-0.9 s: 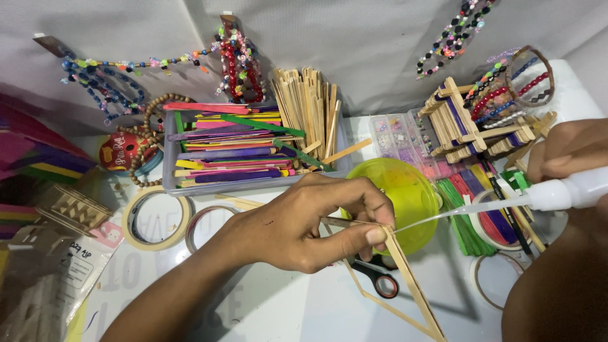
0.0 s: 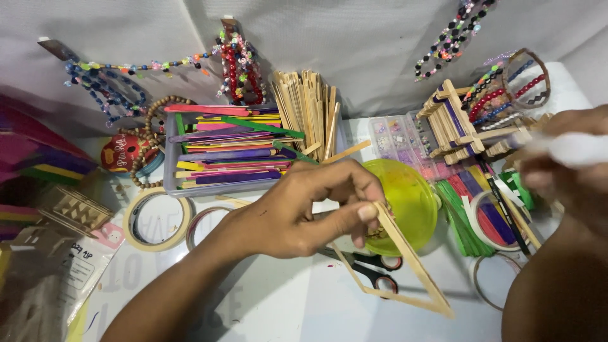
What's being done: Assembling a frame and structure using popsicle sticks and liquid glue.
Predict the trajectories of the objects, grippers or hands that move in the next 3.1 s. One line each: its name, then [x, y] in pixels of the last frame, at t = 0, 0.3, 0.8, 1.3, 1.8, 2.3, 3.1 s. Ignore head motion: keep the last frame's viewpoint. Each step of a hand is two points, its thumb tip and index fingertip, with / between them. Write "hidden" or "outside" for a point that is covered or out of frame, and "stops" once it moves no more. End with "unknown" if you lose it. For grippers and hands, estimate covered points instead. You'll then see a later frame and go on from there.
wooden popsicle stick frame: [409, 256] [405, 213] [391, 195] [390, 187] [372, 128] [375, 128] [351, 137]
white glue bottle with long nozzle: [578, 150] [522, 114] [429, 190] [436, 189] [492, 144] [479, 145] [463, 141]
left hand: [373, 211]/[377, 210] [360, 175]/[362, 175] [369, 180]/[368, 180] [369, 178]/[375, 174] [303, 113]/[309, 112] [303, 114]/[307, 115] [386, 194]/[379, 162]
right hand: [546, 164]/[537, 153] [505, 161]/[483, 143] [388, 191]/[398, 186] [395, 187]/[405, 185] [449, 158]/[458, 133] [448, 149]/[449, 143] [417, 166]/[426, 161]

